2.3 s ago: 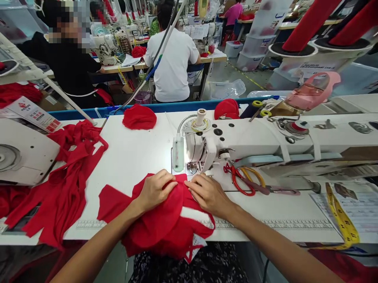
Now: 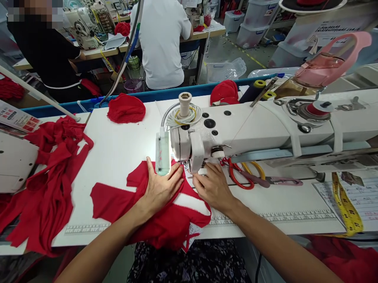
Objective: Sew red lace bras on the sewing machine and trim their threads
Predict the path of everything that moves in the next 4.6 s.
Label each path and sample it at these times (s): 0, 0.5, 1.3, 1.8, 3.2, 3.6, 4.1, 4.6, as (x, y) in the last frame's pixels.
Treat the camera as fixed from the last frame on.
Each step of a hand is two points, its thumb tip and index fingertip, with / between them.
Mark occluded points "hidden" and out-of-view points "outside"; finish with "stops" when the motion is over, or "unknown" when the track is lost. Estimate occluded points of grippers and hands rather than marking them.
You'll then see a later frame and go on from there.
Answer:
red lace bra: (157, 206) (157, 205) (157, 206) (157, 206) (156, 198) (152, 196) stops
left hand: (181, 178)/(184, 168) (180, 177)/(184, 167) (183, 190)/(182, 179) (167, 187)/(177, 184) (177, 183)/(183, 178) (174, 183)/(181, 178) stops
right hand: (195, 174)/(197, 182) (203, 168)/(197, 165) (203, 181)/(188, 180) (198, 194)/(186, 195) (195, 178)/(189, 177) (192, 179)/(192, 184) (202, 177)/(191, 180) (202, 178)/(193, 183)

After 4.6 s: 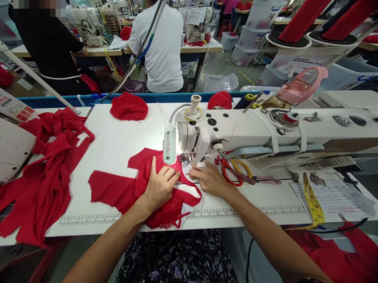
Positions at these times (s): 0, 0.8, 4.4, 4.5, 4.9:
right hand: (200, 173)/(191, 178) (187, 173)/(186, 176) unknown

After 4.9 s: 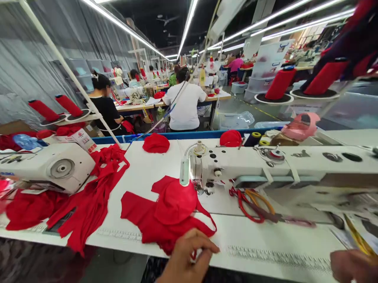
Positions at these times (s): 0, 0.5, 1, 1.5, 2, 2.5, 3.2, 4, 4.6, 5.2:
red lace bra: (168, 211) (167, 212) (168, 215) (168, 216) (168, 215) (167, 206) (166, 203) stops
left hand: (207, 247)/(216, 250) (192, 218)/(194, 208) (181, 196)/(188, 196) (188, 200)/(196, 202) (190, 203)/(198, 199) (192, 196)/(196, 198) (191, 197)/(196, 194) (191, 202)/(198, 203) (190, 198)/(196, 197) (190, 204)/(198, 200)

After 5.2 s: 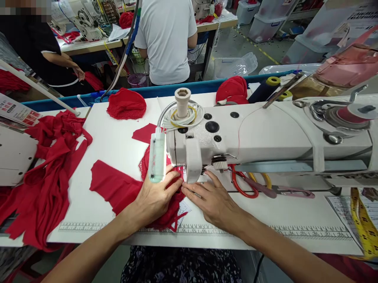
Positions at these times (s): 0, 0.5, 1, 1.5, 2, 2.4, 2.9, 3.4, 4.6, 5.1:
red lace bra: (148, 181) (147, 178) (147, 176) (152, 181) (183, 195) (177, 208) (174, 207) (171, 205) (160, 201) (162, 198)
right hand: (202, 194)/(182, 188) (202, 188)/(185, 188) (205, 186)/(185, 179) (209, 182)/(192, 180) (225, 211)/(214, 200) (222, 212)/(217, 196) (196, 202)/(198, 182) (196, 199)/(204, 180) (191, 203)/(183, 195) (192, 205)/(184, 194)

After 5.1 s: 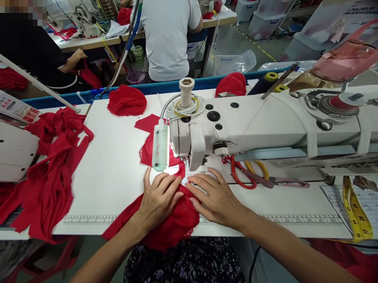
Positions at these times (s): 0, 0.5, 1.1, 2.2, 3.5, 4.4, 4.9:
left hand: (180, 189)/(182, 178) (180, 190)/(184, 178) (186, 196)/(183, 180) (175, 202)/(180, 191) (178, 186)/(184, 181) (172, 197)/(180, 190) (169, 196)/(180, 189)
right hand: (193, 196)/(186, 187) (195, 196)/(185, 186) (189, 188)/(184, 177) (190, 188)/(185, 178) (191, 189)/(187, 181) (190, 188)/(185, 178) (188, 189)/(184, 176)

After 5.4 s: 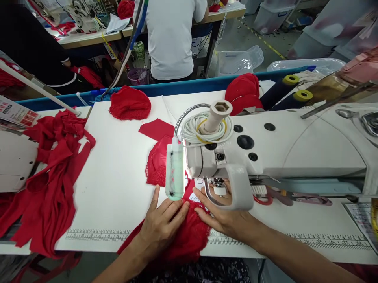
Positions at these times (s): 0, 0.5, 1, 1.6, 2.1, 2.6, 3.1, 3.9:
red lace bra: (174, 203) (176, 213) (175, 217) (174, 213) (171, 211) stops
left hand: (178, 211)/(190, 206) (182, 194)/(185, 187) unknown
right hand: (200, 206)/(195, 189) (199, 207)/(195, 194) (200, 210)/(198, 199) (199, 211)/(197, 198) (198, 210)/(194, 195) (198, 207)/(193, 189) (197, 205)/(193, 189) (198, 205)/(202, 199)

